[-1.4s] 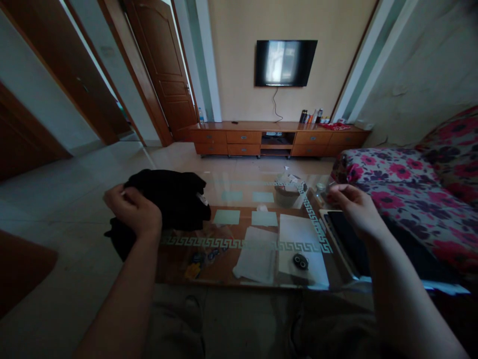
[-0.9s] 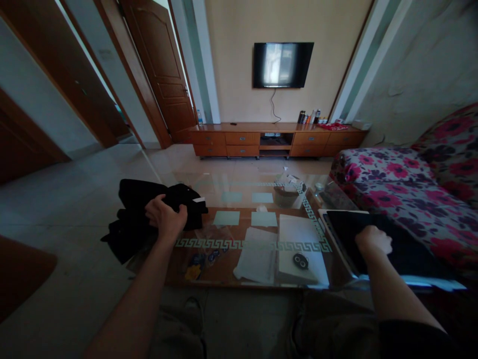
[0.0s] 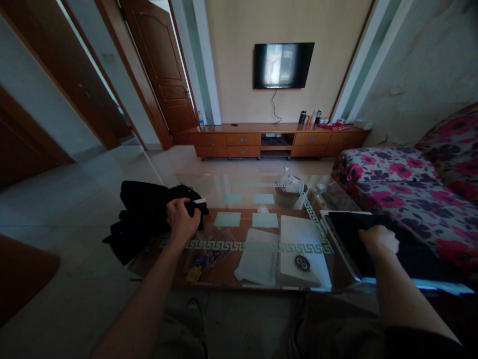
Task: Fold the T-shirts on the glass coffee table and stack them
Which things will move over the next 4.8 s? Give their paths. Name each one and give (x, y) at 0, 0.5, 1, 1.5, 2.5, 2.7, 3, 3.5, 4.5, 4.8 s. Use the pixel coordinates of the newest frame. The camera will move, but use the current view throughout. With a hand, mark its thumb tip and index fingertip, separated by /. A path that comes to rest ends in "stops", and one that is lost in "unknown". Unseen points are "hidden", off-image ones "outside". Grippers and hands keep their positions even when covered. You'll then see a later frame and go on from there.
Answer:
black T-shirt: (400, 249) (365, 202) (296, 234) (277, 270) (159, 205) (150, 210) stops
light grey T-shirt: (442, 286) (442, 286) (442, 286) (442, 286) (442, 286) (442, 286) (404, 258) (416, 243) (304, 233) hidden
left hand: (197, 210)/(190, 201) (217, 206)/(213, 192) (273, 253)/(267, 240) (277, 254)/(269, 256) (169, 217)/(151, 209) (166, 217)/(149, 211) (167, 208)/(147, 201) (191, 203)/(181, 190) (222, 207)/(222, 202) (268, 248)/(263, 246)
right hand: (361, 231)/(377, 237) (391, 184)/(390, 188) (316, 193)/(314, 200) (286, 217)/(280, 220) (341, 210)/(342, 212) unknown

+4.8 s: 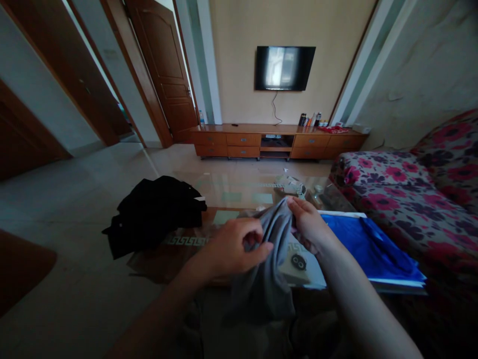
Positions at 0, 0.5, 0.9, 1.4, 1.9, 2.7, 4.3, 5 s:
light grey T-shirt: hidden hidden (147, 208) (131, 204) (105, 233) stops
blue T-shirt: (371, 247) (371, 247) (371, 247) (371, 247) (373, 249) (294, 200) (148, 199) (148, 199)
white T-shirt with dark print: (396, 283) (396, 283) (396, 283) (396, 283) (396, 283) (396, 283) (365, 247) (369, 248)
left hand: (266, 242)/(261, 240) (244, 206)/(241, 201) unknown
right hand: (285, 196)/(286, 206) (299, 195)/(301, 201) (304, 200)/(303, 200) (349, 237)/(354, 235) (350, 238)/(361, 241) (342, 197)/(339, 201) (351, 239)/(355, 238) (352, 233)/(359, 237)

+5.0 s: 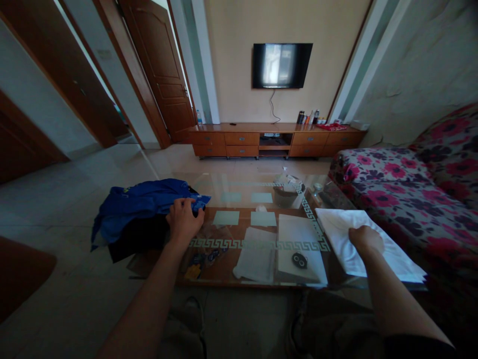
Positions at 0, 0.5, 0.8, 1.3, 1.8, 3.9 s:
white T-shirt with dark print: (370, 245) (328, 236) (269, 222) (300, 266) (248, 222) (275, 232)
left hand: (201, 209)/(196, 202) (275, 241)/(274, 213) unknown

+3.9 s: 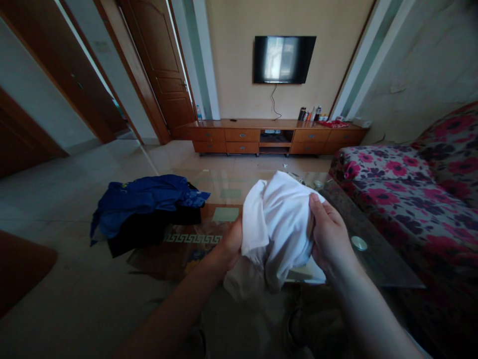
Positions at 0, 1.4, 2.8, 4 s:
white T-shirt with dark print: (275, 229) (260, 269) (314, 281) (289, 311)
left hand: (247, 205)/(265, 209) (261, 232)/(267, 230) (218, 236)/(225, 235) unknown
right hand: (312, 192)/(300, 195) (262, 261)/(255, 215) (446, 173)/(464, 180) outside

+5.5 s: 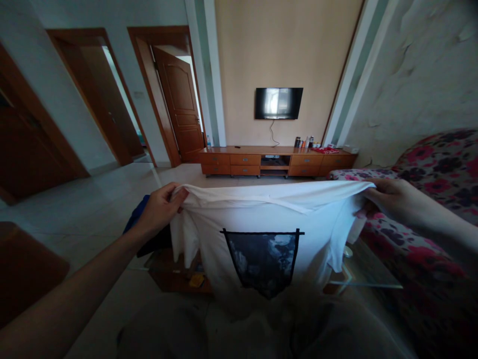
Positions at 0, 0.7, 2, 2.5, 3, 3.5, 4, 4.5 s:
white T-shirt with dark print: (265, 249) (261, 244) (269, 229) (269, 234) (268, 244) stops
left hand: (188, 194)/(188, 194) (174, 189)/(178, 187) (201, 161)/(201, 168) (230, 180)/(228, 185) (234, 197)/(231, 195) (246, 205)/(245, 209) (244, 202)/(243, 198) (248, 197)/(248, 195)
right hand: (353, 192)/(358, 196) (364, 182)/(358, 190) unknown

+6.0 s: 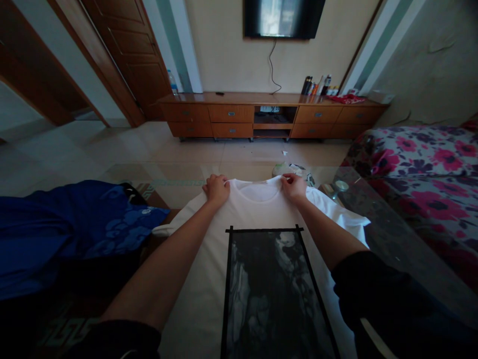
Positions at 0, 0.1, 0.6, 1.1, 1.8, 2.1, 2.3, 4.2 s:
white T-shirt with dark print: (270, 279) (271, 281) (275, 310) (280, 347) (292, 348) (292, 354) (292, 356) (290, 348)
left hand: (227, 181)/(226, 179) (226, 183)/(225, 177) (192, 211)/(194, 199) outside/(206, 322) (144, 323)/(132, 320) (149, 325)/(144, 320) (141, 333)/(141, 313) (139, 308)/(148, 275)
right hand: (283, 178)/(284, 175) (282, 179)/(284, 174) (342, 197)/(345, 187) outside/(342, 304) outside/(349, 335) outside/(312, 336) outside/(312, 336) unknown

